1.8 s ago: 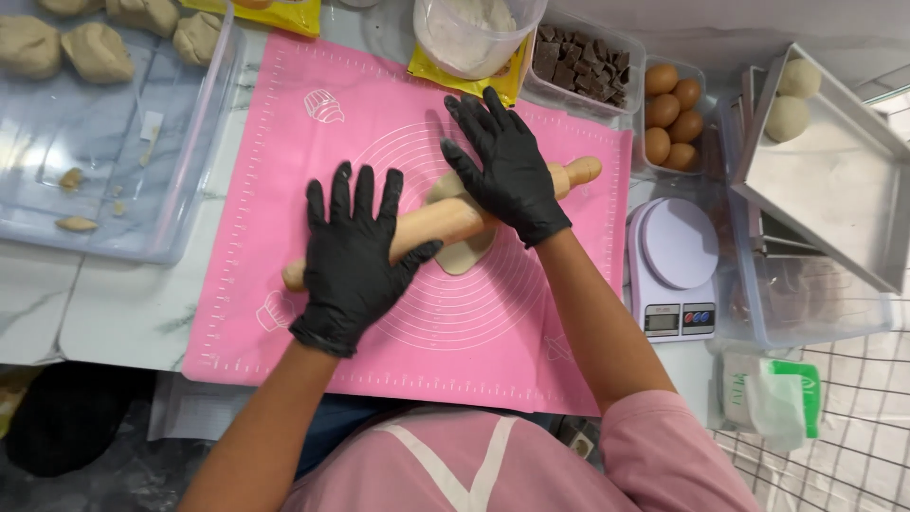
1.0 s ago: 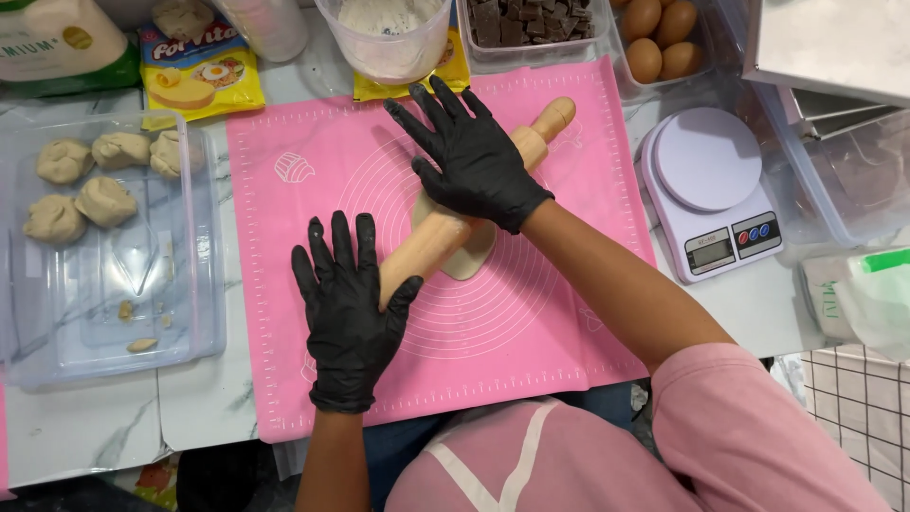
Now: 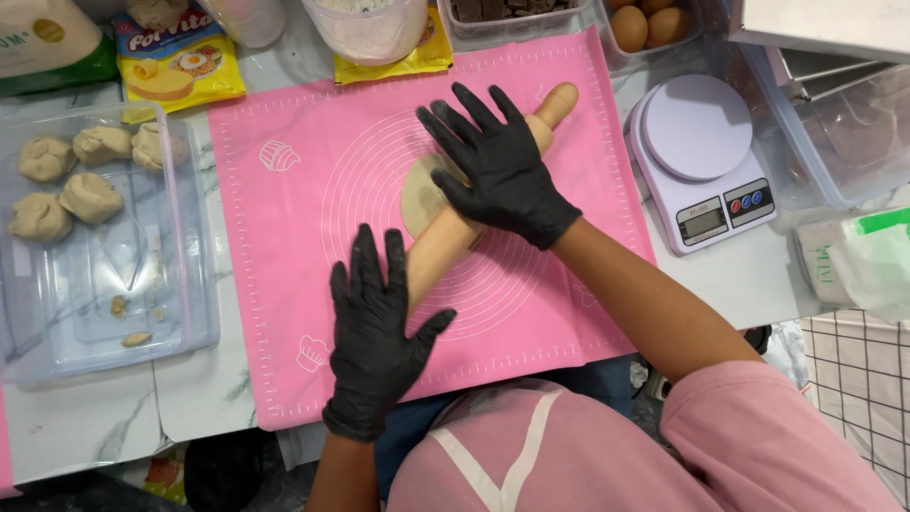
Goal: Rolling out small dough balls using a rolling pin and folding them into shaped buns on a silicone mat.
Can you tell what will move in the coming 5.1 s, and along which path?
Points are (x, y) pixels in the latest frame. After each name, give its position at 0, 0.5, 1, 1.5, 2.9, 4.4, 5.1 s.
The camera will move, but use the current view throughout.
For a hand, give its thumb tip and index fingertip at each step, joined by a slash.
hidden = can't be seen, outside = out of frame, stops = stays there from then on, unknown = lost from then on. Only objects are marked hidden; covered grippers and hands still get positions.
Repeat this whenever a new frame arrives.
wooden rolling pin: (455, 228) (443, 218) (476, 242) (438, 221) (428, 246) (383, 247) (379, 220)
flattened dough piece: (445, 205) (445, 209) (443, 207) (436, 211) (432, 222) (423, 231) (443, 214)
left hand: (452, 308)/(395, 236) (419, 274)/(368, 215) (492, 360)/(453, 274) (419, 288)/(369, 224) (422, 306)/(400, 264) (369, 297)/(314, 247) (436, 182)/(379, 116)
right hand: (436, 174)/(422, 115) (424, 151)/(400, 99) (481, 193)/(471, 140) (411, 150)/(392, 102) (396, 199)/(359, 172) (325, 154)/(299, 124) (544, 86)/(523, 111)

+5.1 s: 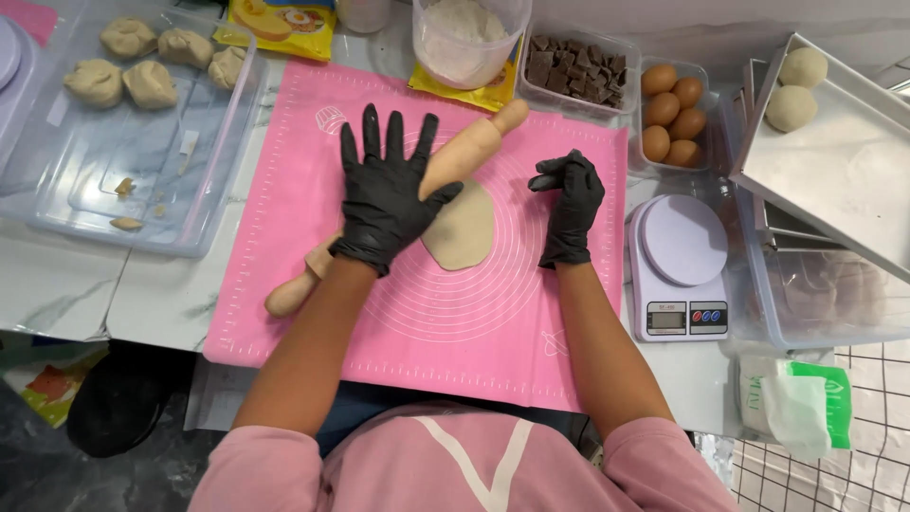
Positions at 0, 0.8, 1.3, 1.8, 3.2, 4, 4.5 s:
wooden rolling pin: (400, 206) (405, 210) (399, 198) (423, 222) (405, 203) (424, 191) (437, 207)
left hand: (461, 194)/(437, 121) (476, 216)/(442, 129) (458, 187)/(416, 110) (496, 248)/(464, 162) (468, 210)/(435, 126) (447, 229)/(453, 160) (496, 245)/(497, 163)
right hand: (576, 157)/(551, 170) (593, 162)/(562, 171) (595, 160)/(559, 168) (594, 162)/(552, 168) (587, 158)/(544, 166) (610, 152)/(577, 152) (622, 150)/(581, 138)

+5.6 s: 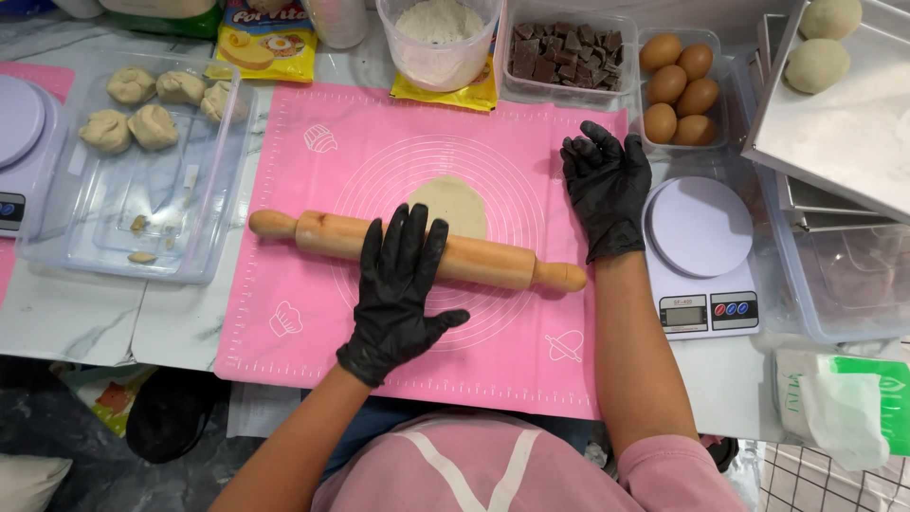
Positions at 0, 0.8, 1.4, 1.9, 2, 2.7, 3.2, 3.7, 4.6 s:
wooden rolling pin: (415, 250) (436, 174) (410, 258) (423, 212) (427, 205) (426, 191) (441, 201) (441, 223) (446, 226)
left hand: (474, 314)/(446, 221) (508, 154)/(485, 75) (465, 336)/(434, 251) (507, 187)/(479, 136) (509, 166)/(476, 128) (414, 115)/(412, 129) (423, 221)/(413, 165) (445, 199)/(432, 145) (441, 190)/(416, 135)
right hand: (633, 138)/(589, 126) (629, 132)/(587, 126) (633, 139)/(587, 125) (631, 140)/(585, 127) (627, 139)/(582, 127) (470, 197)/(481, 174) (477, 232)/(494, 179) (469, 176)/(483, 175) (468, 186)/(480, 144)

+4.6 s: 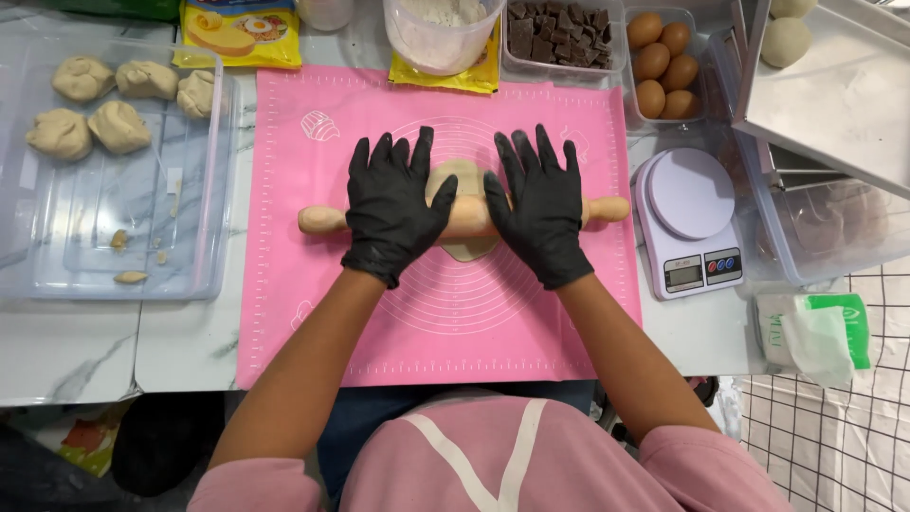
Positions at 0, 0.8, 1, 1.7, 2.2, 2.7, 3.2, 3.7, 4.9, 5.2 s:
wooden rolling pin: (465, 216) (469, 234) (470, 203) (471, 169) (470, 176) (469, 182) (463, 140) (457, 124) (477, 204) (497, 197)
left hand: (455, 180)/(425, 125) (432, 261)/(431, 205) (436, 231)/(427, 174) (437, 124)/(417, 119) (450, 139)/(417, 127) (463, 173)/(427, 102) (415, 57)/(391, 88) (406, 132)/(386, 85) (508, 189)/(521, 148) (531, 159)/(523, 139)
right hand: (488, 175)/(497, 131) (523, 206)/(546, 218) (511, 175)/(538, 186) (526, 106)/(534, 115) (515, 123)/(524, 104) (514, 139)/(517, 107) (543, 42)/(537, 67) (495, 162)/(492, 95) (500, 270)/(515, 207) (518, 272)/(544, 203)

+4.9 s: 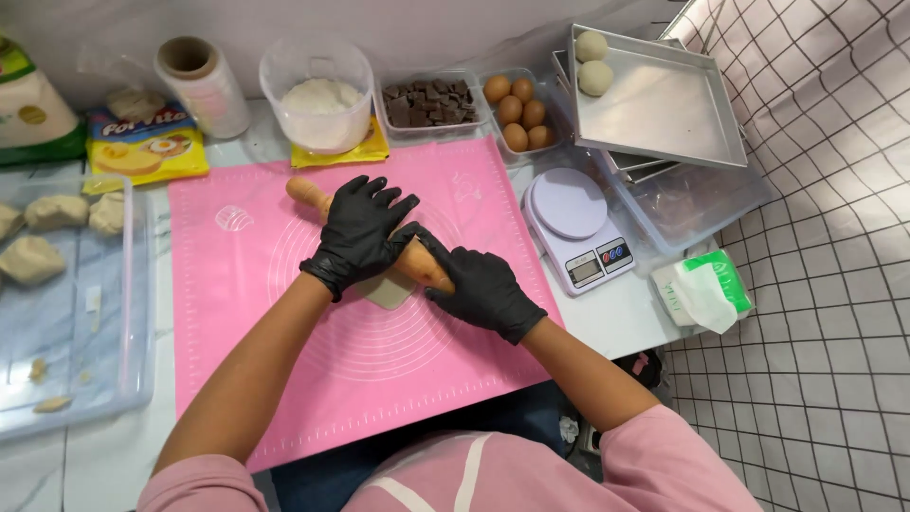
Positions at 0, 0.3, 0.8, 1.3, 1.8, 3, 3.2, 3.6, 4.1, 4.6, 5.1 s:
wooden rolling pin: (394, 247) (410, 237) (431, 223) (425, 215) (406, 265) (429, 210) (410, 205) (403, 264) (431, 240) (434, 225) (396, 251)
left hand: (418, 229)/(420, 194) (432, 201)/(422, 187) (451, 158)/(430, 170) (296, 137)/(332, 151) (433, 241)/(436, 201) (417, 174)/(409, 175) (363, 158)/(370, 166) (445, 240)/(441, 214) (472, 179)/(452, 174) (466, 192)/(443, 192) (422, 217)/(411, 209)
right hand: (428, 300)/(427, 242) (442, 295)/(449, 233) (466, 283)/(481, 220) (473, 272)/(473, 209) (441, 311)/(441, 257) (475, 261)/(479, 209) (466, 268)/(469, 213) (438, 318)/(448, 258) (481, 313)/(494, 256) (474, 282)/(481, 225) (434, 309)/(443, 254)

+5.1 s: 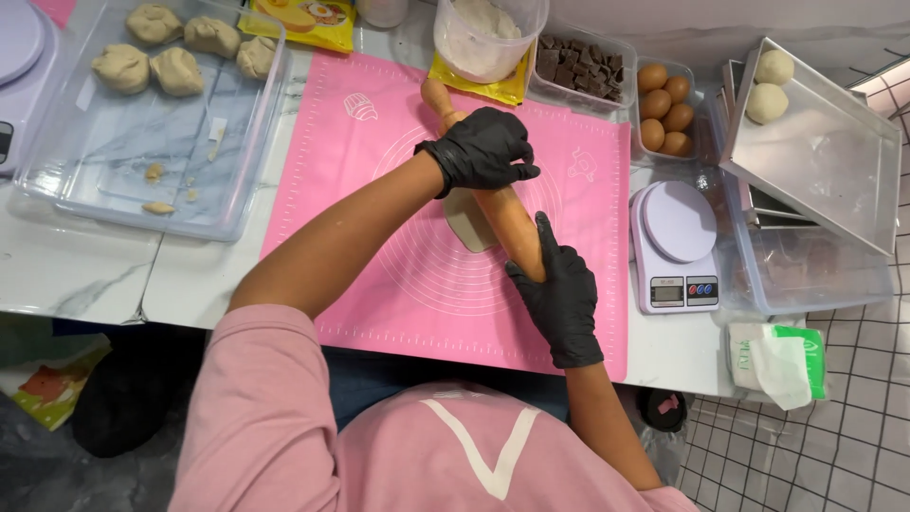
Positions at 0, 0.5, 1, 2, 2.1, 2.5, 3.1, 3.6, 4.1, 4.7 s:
wooden rolling pin: (496, 199) (481, 204) (433, 217) (489, 220) (481, 219) (470, 214) (447, 195) (485, 232) (428, 181) (405, 158)
left hand: (536, 176)/(526, 165) (538, 187)/(550, 122) (436, 188)/(452, 136) (451, 291)/(457, 227) (446, 284)/(450, 225) (438, 265)/(439, 215) (413, 224)/(388, 178) (485, 347)/(479, 260) (390, 197)/(360, 138) (402, 198)/(381, 142)
right hand: (511, 268)/(544, 219) (471, 296)/(520, 222) (412, 348)/(412, 286) (527, 196)/(499, 169) (535, 196)/(497, 168) (461, 176)/(483, 187) (416, 122)/(435, 123) (491, 216)/(491, 163) (385, 100)/(396, 102) (657, 188)/(653, 181)

